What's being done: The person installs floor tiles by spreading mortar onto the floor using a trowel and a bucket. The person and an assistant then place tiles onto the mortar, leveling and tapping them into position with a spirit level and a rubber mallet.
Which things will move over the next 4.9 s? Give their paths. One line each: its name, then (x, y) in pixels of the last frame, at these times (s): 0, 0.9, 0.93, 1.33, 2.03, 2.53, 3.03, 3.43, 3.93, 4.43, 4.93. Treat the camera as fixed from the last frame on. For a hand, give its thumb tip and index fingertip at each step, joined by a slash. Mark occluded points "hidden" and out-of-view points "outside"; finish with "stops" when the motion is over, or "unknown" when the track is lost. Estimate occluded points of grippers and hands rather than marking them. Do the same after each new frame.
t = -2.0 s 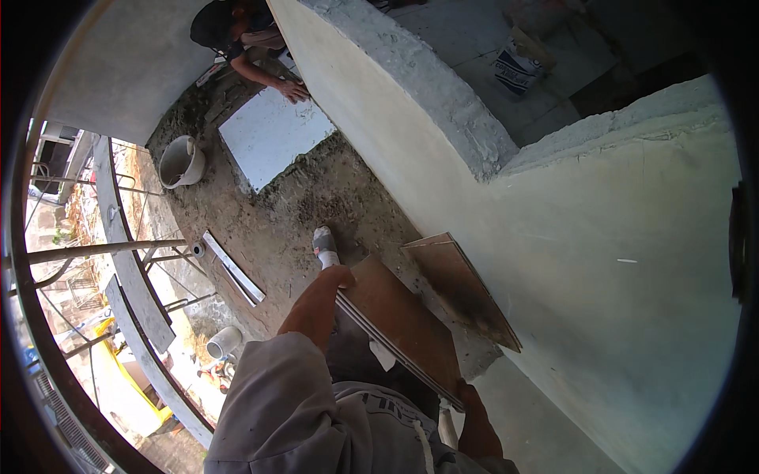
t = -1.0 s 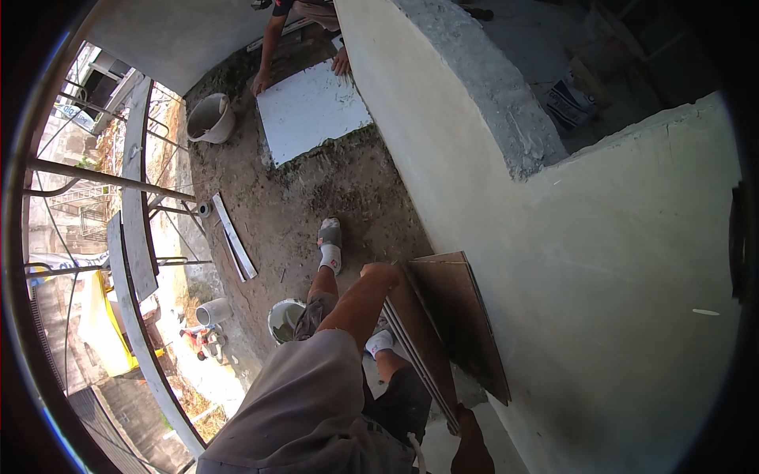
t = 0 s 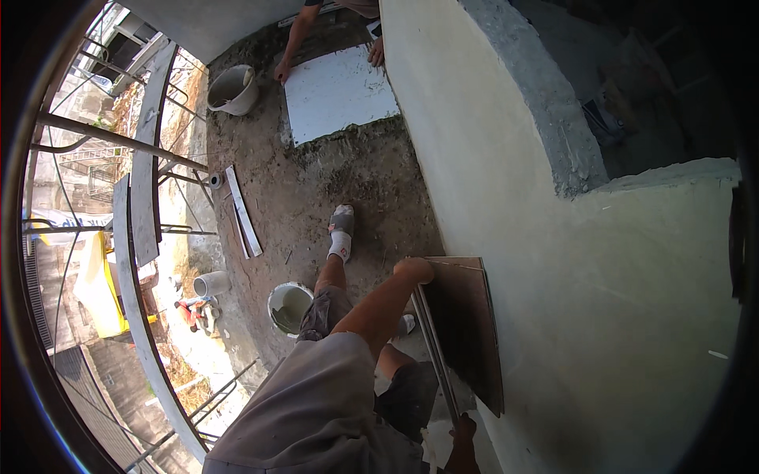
stack of white tiles: (436, 350) (445, 326) (446, 326) (451, 323) (451, 318) (435, 290) stops
wooden-handled trowel: (247, 79) (247, 79) (247, 79) (247, 79) (247, 79) (247, 79) (247, 79) (247, 79) (247, 79) (241, 82) (242, 108)
left hand: (423, 274)/(420, 274) (430, 269)/(421, 264) (419, 271)/(410, 266) (360, 271)/(351, 269) (336, 271)/(334, 274) (289, 193)/(287, 199) (251, 158)/(252, 167) (233, 170)/(236, 174) (207, 127)/(209, 139) (218, 110)/(218, 111) (220, 97)/(219, 95)
right hand: (460, 414)/(460, 415) (467, 367)/(474, 363) (467, 368)/(474, 363) (476, 364)/(478, 365) (471, 364)/(476, 367) (366, 323)/(375, 319) (341, 220)/(352, 213) (306, 194)/(317, 184) (252, 163)/(263, 156) (253, 79)/(258, 71) (241, 113)/(249, 115)

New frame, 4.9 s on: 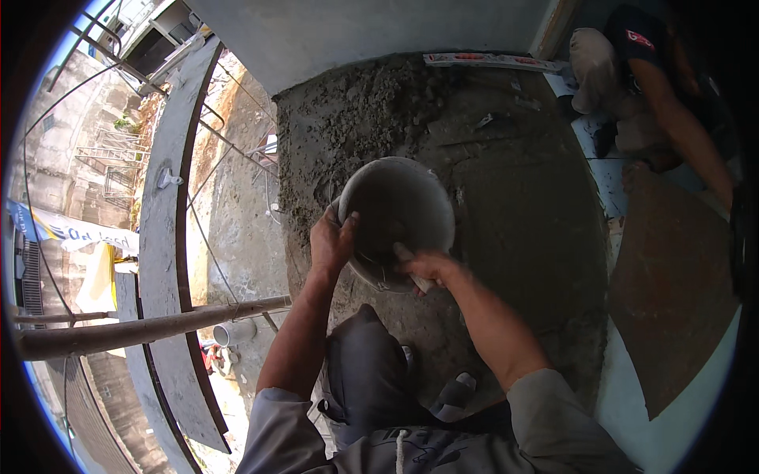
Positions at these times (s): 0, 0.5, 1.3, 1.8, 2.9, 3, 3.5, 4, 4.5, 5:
gray cement bucket: (395, 223) (402, 227) (399, 230) (402, 228) (396, 221) (398, 221) (398, 219) (403, 219) (409, 222) (413, 219)
wooden-handled trowel: (402, 251) (436, 243) (413, 272) (420, 269) (566, 264) (571, 242) (545, 273) (492, 261) (426, 256) (529, 283)
left hand: (355, 217)/(345, 205) (374, 214)/(369, 209) (361, 219)/(358, 214) (363, 216)/(358, 211) (328, 213)/(325, 205) (330, 212)/(327, 204) (334, 212)/(331, 205) (350, 207)/(346, 200) (373, 210)/(368, 199) (350, 203)/(346, 193)
right hand: (404, 268)/(413, 268) (450, 266)/(451, 258) (426, 298)/(429, 284) (430, 304)/(433, 293) (556, 286)/(557, 286) (556, 265)/(557, 265) (536, 309)/(539, 306) (506, 306)/(510, 296) (442, 285)/(444, 274) (516, 313)/(516, 315)

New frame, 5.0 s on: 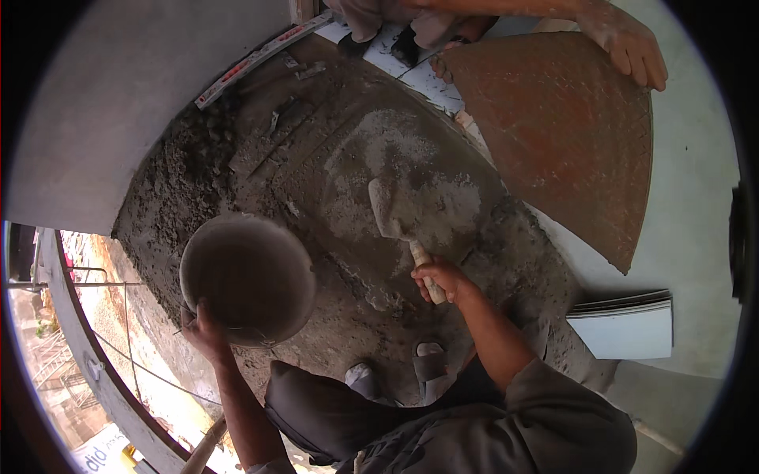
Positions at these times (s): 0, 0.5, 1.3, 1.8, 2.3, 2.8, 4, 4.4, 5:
wooden-handled trowel: (407, 238) (459, 180) (312, 280) (304, 296) (400, 200) (414, 142) (468, 280) (354, 274) (314, 295)
left hand: (199, 302)/(194, 294) (197, 310)/(192, 304) (211, 294)/(206, 287) (213, 293)/(209, 285) (199, 302)/(196, 294) (201, 311)/(199, 303) (187, 313)/(187, 307) (198, 308)/(193, 301) (214, 299)/(206, 291)
right hand: (414, 274)/(416, 274) (448, 187)/(451, 190) (352, 295)/(351, 281) (335, 315)/(324, 304) (398, 230)/(402, 232) (403, 152)/(406, 155) (469, 319)/(479, 308) (390, 314)/(395, 295) (348, 327)/(351, 322)

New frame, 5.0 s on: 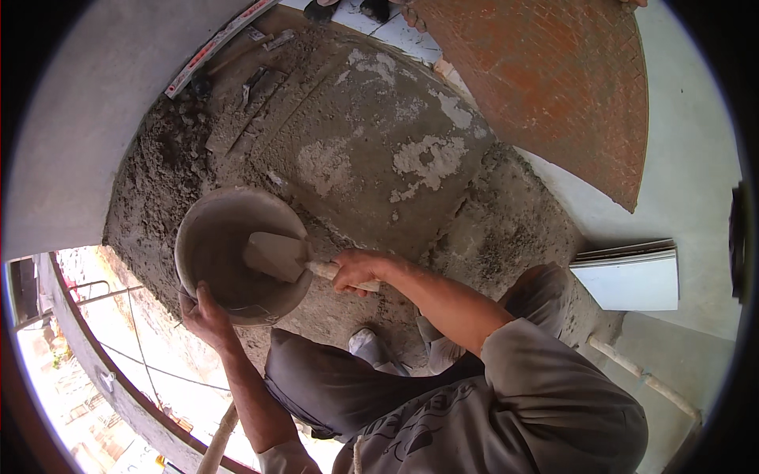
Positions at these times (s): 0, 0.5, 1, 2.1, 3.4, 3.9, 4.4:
gray cement bucket: (244, 256) (228, 262) (229, 261) (244, 252) (220, 266) (209, 279) (194, 291)
wooden-handled trowel: (304, 264) (459, 251) (489, 168) (294, 249) (247, 269) (224, 284) (224, 284)
left hand: (199, 284)/(191, 278) (180, 293)/(179, 291) (180, 293)/(177, 289) (211, 271)/(204, 266) (180, 311)/(178, 303) (168, 320)/(174, 315) (149, 331)/(155, 330)
right hand: (341, 292)/(343, 286) (463, 290)/(465, 286) (478, 190)/(482, 193) (331, 269)/(329, 261) (273, 285)/(275, 263) (402, 333)/(402, 315) (416, 337)/(419, 323)

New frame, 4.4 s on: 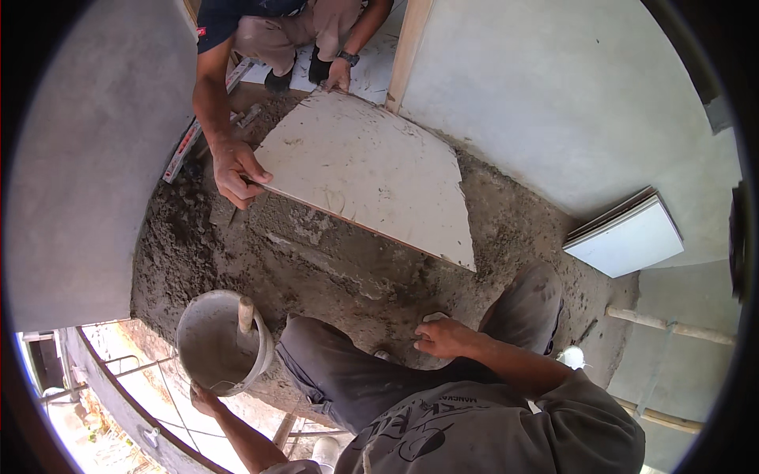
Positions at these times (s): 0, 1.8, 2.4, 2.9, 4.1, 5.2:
left hand: (189, 380)/(194, 380) (197, 373)/(203, 379) (197, 377)/(202, 381) (202, 377)/(201, 381) (220, 361)/(213, 386) (221, 360)/(213, 386)
right hand: (419, 346)/(421, 333) (423, 310)/(427, 306) (421, 306)/(426, 301) (455, 236)/(459, 223) (515, 232)/(522, 223) (511, 229)/(515, 222)

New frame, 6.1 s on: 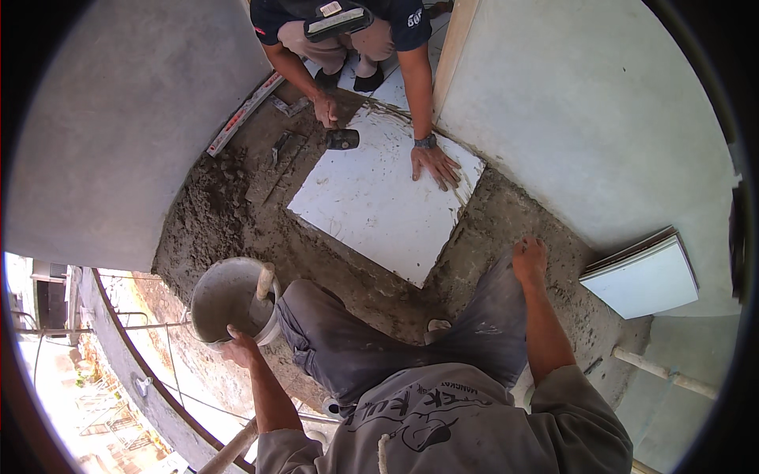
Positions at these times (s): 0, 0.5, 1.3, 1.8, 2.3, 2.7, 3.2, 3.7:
white water bucket: (568, 394) (568, 394) (568, 394) (568, 394) (568, 394) (571, 369) (574, 347) (571, 394)
left hand: (229, 325)/(218, 346) (229, 323)/(220, 346) (228, 291)/(215, 308) (260, 262)/(243, 276) (228, 284)/(213, 304) (212, 315)/(202, 337) (219, 318)/(210, 339) (229, 297)/(220, 313)
right hand: (521, 243)/(525, 240) (521, 243)/(525, 240) (529, 329)/(544, 316) (484, 449)/(482, 457) (556, 418)/(546, 421) (593, 374)/(577, 380) (598, 362)/(581, 372) (591, 413)/(578, 413)

